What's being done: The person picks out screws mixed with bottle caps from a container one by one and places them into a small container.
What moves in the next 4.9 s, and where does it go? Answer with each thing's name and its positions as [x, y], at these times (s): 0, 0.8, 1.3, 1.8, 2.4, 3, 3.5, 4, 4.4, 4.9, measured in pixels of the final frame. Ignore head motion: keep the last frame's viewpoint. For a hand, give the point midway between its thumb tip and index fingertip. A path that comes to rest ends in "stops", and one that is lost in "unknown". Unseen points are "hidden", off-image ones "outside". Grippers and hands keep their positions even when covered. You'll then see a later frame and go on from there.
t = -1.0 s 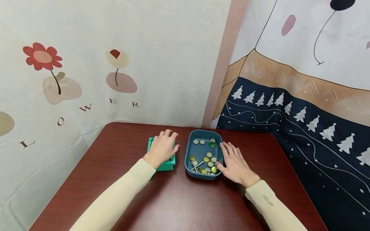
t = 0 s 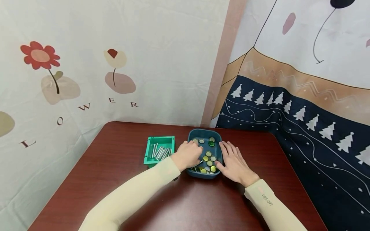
long silver screw: [195, 169] [196, 158] [197, 151] [179, 141] [165, 143] [164, 146] hidden hidden hidden hidden
left hand: [195, 159] [198, 164] [194, 153] [176, 143] [163, 143] [163, 145] [169, 140] [174, 139] [183, 143] [195, 152]

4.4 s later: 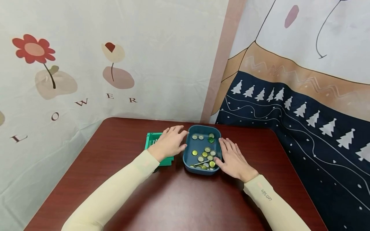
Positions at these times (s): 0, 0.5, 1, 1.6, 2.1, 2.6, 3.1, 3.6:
long silver screw: [201, 163] [201, 163] [201, 163] [203, 161] [202, 159] [202, 157] [201, 155] [189, 140]
left hand: [182, 140] [194, 149] [199, 163] [196, 161] [194, 160] [199, 158] [195, 157] [186, 143]

